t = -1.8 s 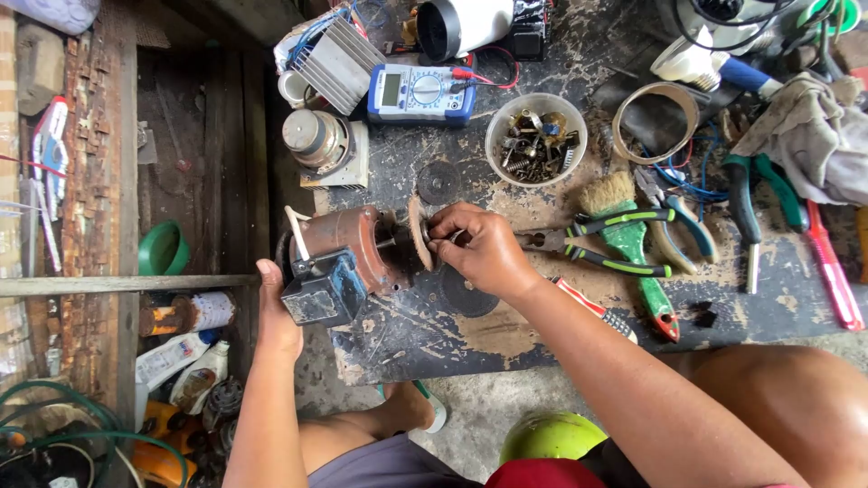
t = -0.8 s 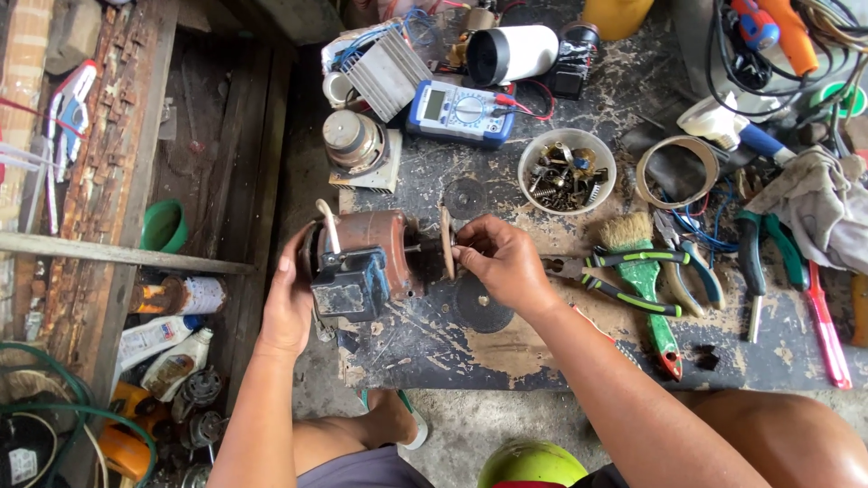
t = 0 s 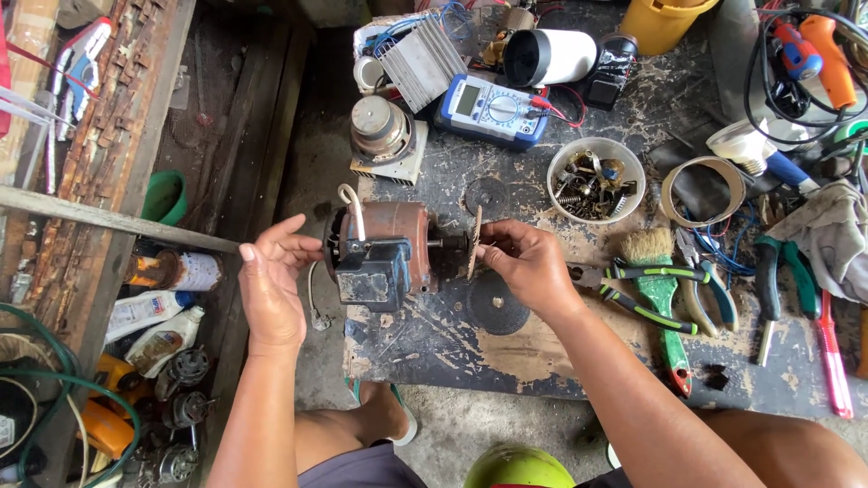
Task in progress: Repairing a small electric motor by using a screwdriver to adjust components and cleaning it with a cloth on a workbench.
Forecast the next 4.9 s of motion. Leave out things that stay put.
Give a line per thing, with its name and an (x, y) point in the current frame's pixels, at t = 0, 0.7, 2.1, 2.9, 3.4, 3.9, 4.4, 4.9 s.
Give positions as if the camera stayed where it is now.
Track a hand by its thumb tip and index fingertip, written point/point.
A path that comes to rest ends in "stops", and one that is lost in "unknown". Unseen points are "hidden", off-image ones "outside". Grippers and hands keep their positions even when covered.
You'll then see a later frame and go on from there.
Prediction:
small rust-brown electric motor with grinding disc: (387, 252) (388, 250) (404, 243) stops
left hand: (238, 248)/(299, 217) (294, 236)/(327, 249) (323, 221)/(343, 230) (322, 247)/(328, 207) (313, 238)/(324, 199) (301, 211)/(311, 191) (305, 215)/(311, 190) (325, 224)/(335, 206)

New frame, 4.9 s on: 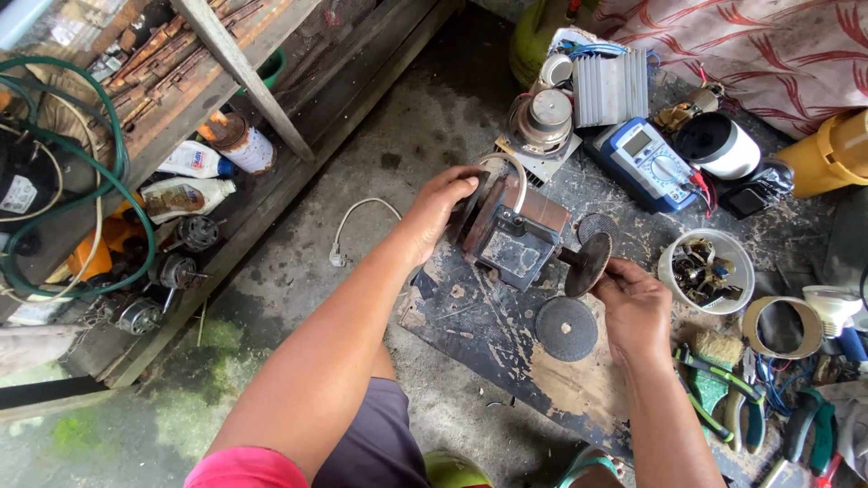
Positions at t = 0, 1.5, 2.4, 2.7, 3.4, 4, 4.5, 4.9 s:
small rust-brown electric motor with grinding disc: (521, 233) (520, 234) (539, 242) (532, 237) (548, 240) (539, 240) (536, 232) (519, 226)
left hand: (476, 181)/(483, 170) (475, 165)/(477, 154) (497, 176)/(499, 183) (482, 172)/(481, 178) (484, 172)/(479, 178) (481, 172)/(477, 177) (483, 169)/(483, 185) (493, 167)/(493, 181)
right hand: (590, 267)/(595, 258) (600, 263)/(599, 263) (684, 394)/(690, 373) (626, 391)/(629, 381) (641, 405)/(643, 397) (619, 387)/(630, 367) (557, 283)/(615, 232) (585, 266)/(608, 221)

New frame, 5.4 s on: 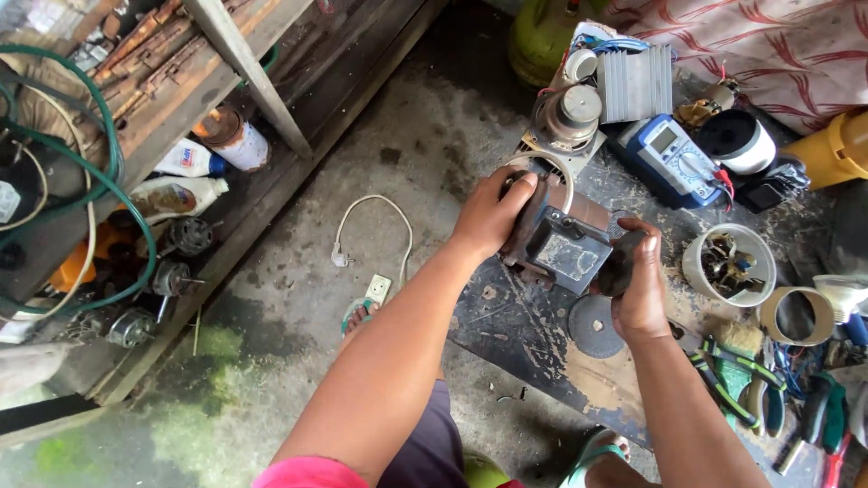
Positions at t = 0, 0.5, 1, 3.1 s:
small rust-brown electric motor with grinding disc: (564, 237) (565, 240) (565, 239) outside
left hand: (532, 174)/(518, 167) (533, 175)/(530, 159) (546, 184)/(525, 170) (503, 372)/(507, 354)
right hand: (655, 238)/(626, 222) (657, 240)/(633, 218) (613, 281)/(640, 221) outside/(840, 479)

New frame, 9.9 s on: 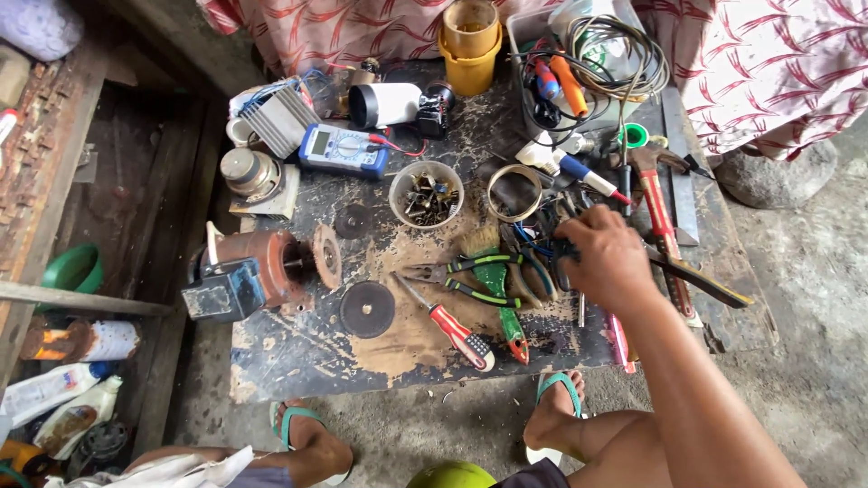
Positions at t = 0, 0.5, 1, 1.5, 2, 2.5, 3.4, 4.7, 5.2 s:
pliers with green and black handles: (468, 277) (468, 277) (458, 276) (468, 254) (403, 251) (388, 246) (370, 331) (328, 319) (313, 315)
grey-white cloth rag: hidden hidden outside (352, 368) (462, 358) stops
right hand: (566, 266)/(562, 237) (553, 249)/(553, 226) (475, 303)/(471, 275) (471, 277)/(479, 259) (446, 260)/(429, 255) (422, 255)/(402, 247) (368, 367)/(349, 336) (342, 289)/(320, 243) (343, 289)/(319, 238)

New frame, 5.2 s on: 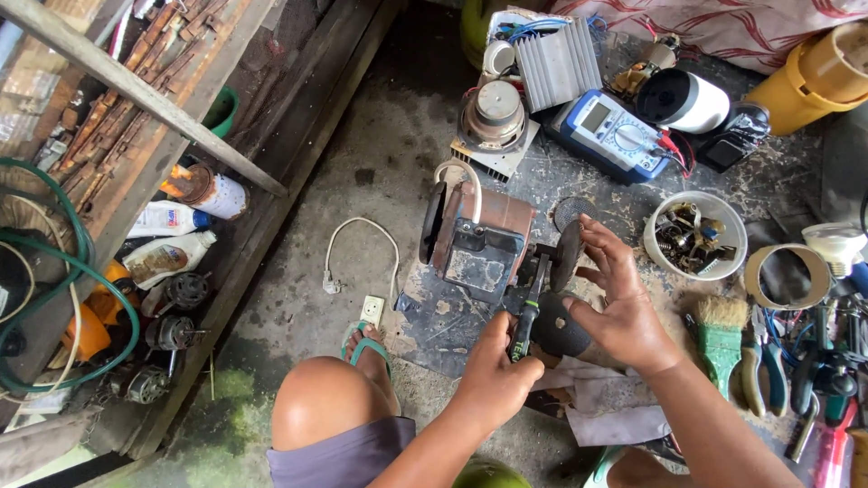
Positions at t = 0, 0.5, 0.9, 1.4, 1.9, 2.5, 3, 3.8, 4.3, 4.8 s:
pliers with green and black handles: (529, 314) (532, 302) (539, 299) (539, 302) (535, 304) (536, 302) (536, 297) stops
left hand: (536, 359)/(532, 333) (543, 343)/(515, 297) (553, 349)/(542, 303) (553, 348)/(528, 289) (552, 349)/(521, 290) (547, 356)/(521, 288) (546, 359)/(522, 288) (548, 357)/(533, 290) (545, 364)/(533, 295) (542, 357)/(532, 292)
right hand: (568, 300)/(582, 239) (559, 306)/(587, 230) (563, 293)/(580, 226) (578, 236)/(559, 212) (584, 219)/(552, 225) (579, 227)/(556, 213) (584, 220)/(555, 216) (578, 226)/(561, 218) (569, 234)/(560, 216) (572, 231)/(559, 223)

